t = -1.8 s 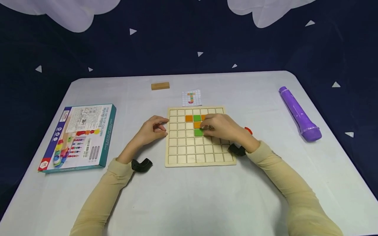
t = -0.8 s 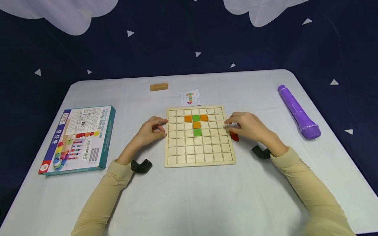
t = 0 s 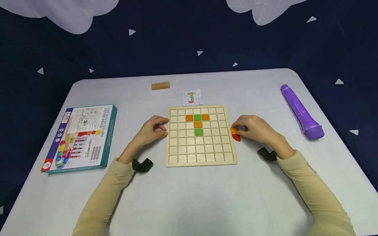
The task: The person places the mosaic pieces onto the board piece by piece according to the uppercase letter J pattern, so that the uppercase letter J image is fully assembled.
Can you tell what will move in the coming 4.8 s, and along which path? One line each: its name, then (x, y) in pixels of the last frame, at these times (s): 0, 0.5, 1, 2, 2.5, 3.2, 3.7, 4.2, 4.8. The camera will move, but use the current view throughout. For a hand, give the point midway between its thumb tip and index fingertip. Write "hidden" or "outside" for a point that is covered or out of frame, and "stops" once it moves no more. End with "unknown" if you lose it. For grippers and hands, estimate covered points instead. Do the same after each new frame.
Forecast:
orange square mosaic tile: (234, 130) (235, 130) (235, 129) (223, 130) (214, 135) (204, 140) (200, 140) stops
right hand: (236, 130) (236, 130) (237, 129) (224, 131) (215, 136) (205, 140) (200, 141) stops

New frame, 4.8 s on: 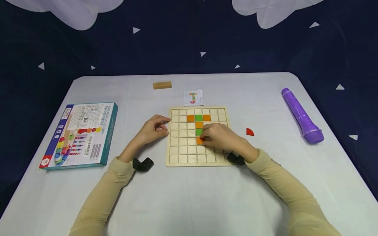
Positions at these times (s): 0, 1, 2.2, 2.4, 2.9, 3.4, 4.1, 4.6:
red quarter-circle mosaic tile: hidden hidden (237, 140) (238, 139) (233, 136) (219, 138) (205, 141) (197, 144)
right hand: (202, 143) (229, 136) (238, 142) (239, 141) (233, 137) (220, 139) (207, 143) (198, 146)

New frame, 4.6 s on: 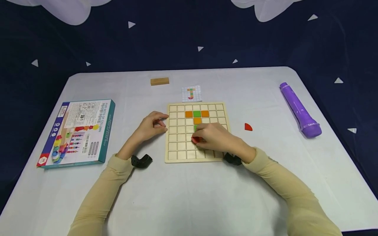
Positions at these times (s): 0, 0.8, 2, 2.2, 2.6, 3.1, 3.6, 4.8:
red quarter-circle mosaic tile: (248, 127) (248, 127) (248, 127) (248, 127) (248, 127) (248, 127) (250, 128) (236, 132)
right hand: (197, 142) (192, 148) (211, 137) (221, 133) (235, 130) (246, 128) (250, 128) (235, 135)

